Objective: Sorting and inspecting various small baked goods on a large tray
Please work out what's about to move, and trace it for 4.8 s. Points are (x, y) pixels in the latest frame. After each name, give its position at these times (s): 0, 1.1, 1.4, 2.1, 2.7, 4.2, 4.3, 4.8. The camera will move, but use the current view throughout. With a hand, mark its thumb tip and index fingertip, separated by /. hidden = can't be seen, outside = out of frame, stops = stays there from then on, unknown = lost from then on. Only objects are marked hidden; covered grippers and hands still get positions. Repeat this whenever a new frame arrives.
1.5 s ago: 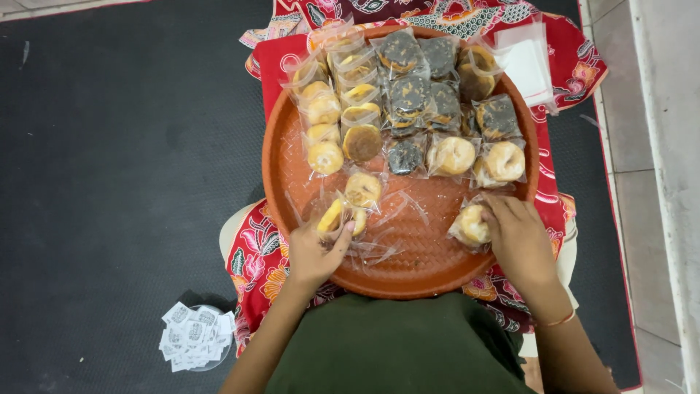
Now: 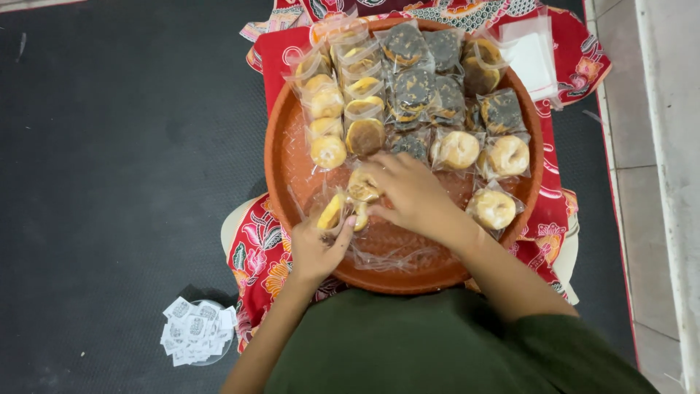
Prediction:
wrapped pale ring donut: (363, 186) (385, 152) (441, 189) (443, 192) (447, 191) hidden hidden hidden
wrapped sugar-dusted donut: (359, 216) (359, 216) (359, 216) (359, 216) (344, 223) (439, 194) stops
bagged brown and yellow pancake: (331, 211) (324, 215) (331, 213) (334, 213) (313, 214) (312, 218) (310, 217) (301, 221)
bunch of clear plastic strips: (388, 258) (388, 258) (388, 258) (388, 258) (388, 258) (388, 258) (382, 253) (340, 222)
left hand: (355, 220)/(338, 216) (346, 221)/(338, 221) (350, 222)/(340, 227) (353, 221)/(341, 225) (335, 216)/(327, 206) (335, 216)/(334, 208) (333, 217)/(332, 208) (321, 218)/(318, 210)
right hand: (368, 215)/(364, 170) (388, 164)/(388, 132) (452, 190)/(435, 167) (437, 206)/(435, 190) (343, 237)/(341, 203) (418, 247)/(412, 219) (422, 269)/(413, 226) (362, 212)/(340, 195)

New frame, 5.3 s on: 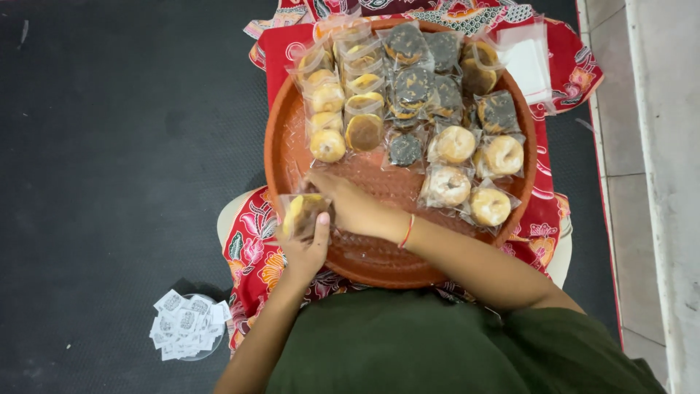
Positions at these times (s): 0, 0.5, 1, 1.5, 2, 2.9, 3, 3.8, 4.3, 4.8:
bagged brown and yellow pancake: (304, 214) (305, 216) (328, 202) (375, 200) (387, 194) (389, 184) (378, 183) (386, 190) (273, 182) (330, 188)
left hand: (324, 216)/(322, 209) (327, 214)/(323, 205) (349, 215)/(342, 192) (375, 207)/(364, 204) (377, 190)/(378, 186) (379, 192)/(384, 190) (381, 193)/(385, 192) (364, 193)/(370, 191) (252, 185)/(244, 186) (304, 189)/(302, 191)
right hand: (315, 209)/(304, 190) (369, 263)/(378, 258) (372, 199)/(358, 181) (394, 190)/(394, 188) (406, 189)/(411, 188) (407, 179)/(394, 186) (405, 186)/(394, 189) (408, 187)/(408, 194) (345, 180)/(341, 177) (360, 185)/(349, 149)

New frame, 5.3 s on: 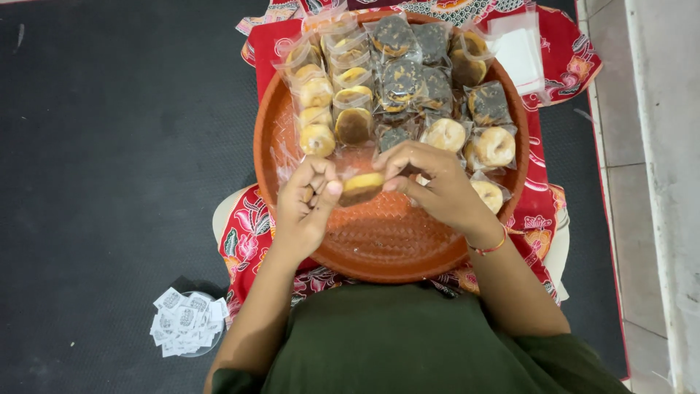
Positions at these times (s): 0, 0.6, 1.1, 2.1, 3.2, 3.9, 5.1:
bagged brown and yellow pancake: (361, 187) (375, 177) (378, 168) (392, 152) (388, 188) (393, 182) (394, 180)
left hand: (336, 180)/(339, 183) (353, 173)/(351, 179) (357, 174)/(355, 176) (366, 181)/(366, 197) (366, 193)/(365, 155) (391, 185)/(370, 172) (395, 194)/(388, 175)
right hand: (382, 181)/(386, 179) (400, 164)/(401, 155) (410, 157)/(403, 161) (425, 162)/(425, 175) (393, 198)/(404, 160) (471, 148)/(493, 126) (505, 60)/(501, 51)

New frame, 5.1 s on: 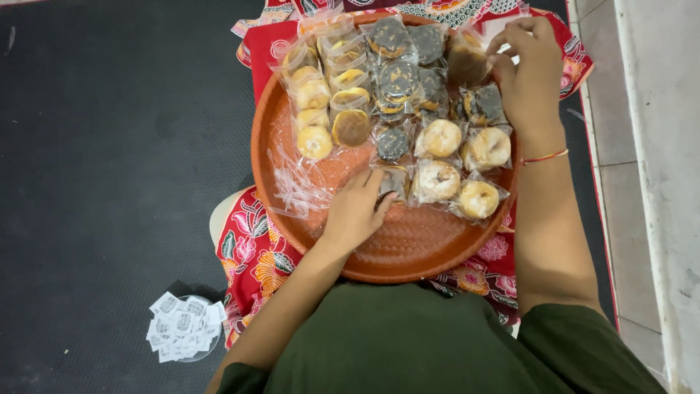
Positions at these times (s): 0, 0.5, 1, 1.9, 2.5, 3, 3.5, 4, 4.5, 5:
bagged brown and yellow pancake: (390, 183) (407, 184) stops
bagged brown and yellow pancake: (467, 63) (431, 142) (406, 183) (412, 174) (411, 174) (409, 173) (407, 173) (405, 180) (402, 194) (400, 202)
left hand: (391, 197)/(384, 178) (408, 202)/(388, 155) (405, 199)/(403, 174) (396, 187)/(409, 158) (393, 183)/(404, 152) (398, 184)/(406, 154) (395, 182)/(402, 154) (398, 186)/(405, 177) (397, 189)/(402, 184) (395, 188)/(398, 185)
right hand: (497, 63)/(493, 55) (461, 140)/(461, 139) (422, 195)/(416, 178) (398, 201)/(405, 187) (399, 188)/(403, 193) (395, 193)/(403, 187) (399, 189)/(404, 190) (396, 196)/(406, 187) (400, 195)/(407, 192) (399, 198)/(405, 199)

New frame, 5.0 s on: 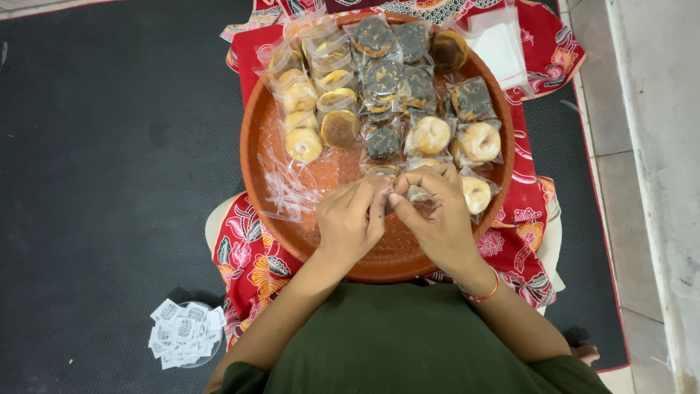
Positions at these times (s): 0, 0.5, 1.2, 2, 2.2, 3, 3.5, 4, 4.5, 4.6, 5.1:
bagged brown and yellow pancake: (388, 199) (388, 196) (288, 182) (373, 190) (374, 182) (381, 168) (384, 161) (386, 163) (385, 174) (384, 177) (385, 206)
left hand: (386, 186)/(389, 183) (375, 186)/(377, 189) (258, 171)/(257, 170) (351, 171)/(351, 174) (356, 172)/(355, 176) (361, 175)/(357, 175) (362, 178)/(360, 189) (360, 180)/(355, 195) (356, 190)/(343, 192) (358, 191)/(347, 164) (370, 208)/(375, 194)
right hand: (390, 196)/(396, 196) (415, 179)/(413, 185) (354, 209)/(342, 187) (394, 176)/(400, 179) (396, 169)/(401, 164) (413, 167)/(411, 170) (417, 166)/(410, 177) (414, 172)/(411, 186) (411, 184)/(419, 194) (410, 189)/(419, 199) (410, 170)/(391, 163)

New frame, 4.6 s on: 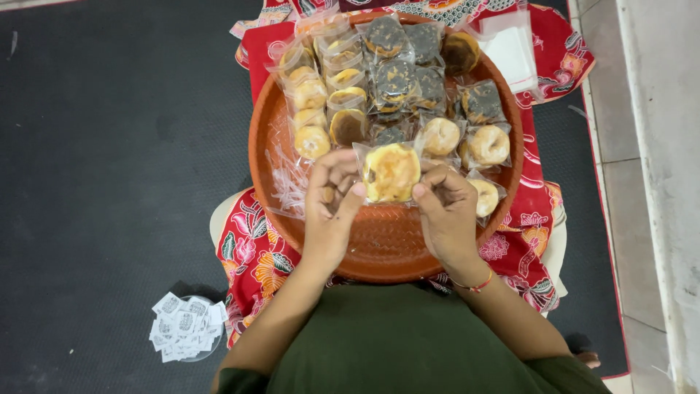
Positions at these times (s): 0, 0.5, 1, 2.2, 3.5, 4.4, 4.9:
bagged brown and yellow pancake: (392, 173) (392, 203) (393, 178) (344, 171) (336, 174) stops
bagged brown and yellow pancake: (460, 51) (460, 51) (460, 51) (460, 51) (383, 195) (374, 185) (371, 190)
left hand: (366, 187)/(355, 160) (376, 205)/(382, 190) (370, 183)/(362, 152) (354, 202)/(369, 177) (370, 189)/(372, 185) (373, 187)/(375, 192) (349, 185)/(354, 191)
right hand: (416, 187)/(425, 197) (416, 167)/(398, 160) (401, 161)/(404, 148) (487, 57)/(497, 22) (401, 196)/(406, 186) (378, 200)/(381, 197) (410, 173)/(406, 183)

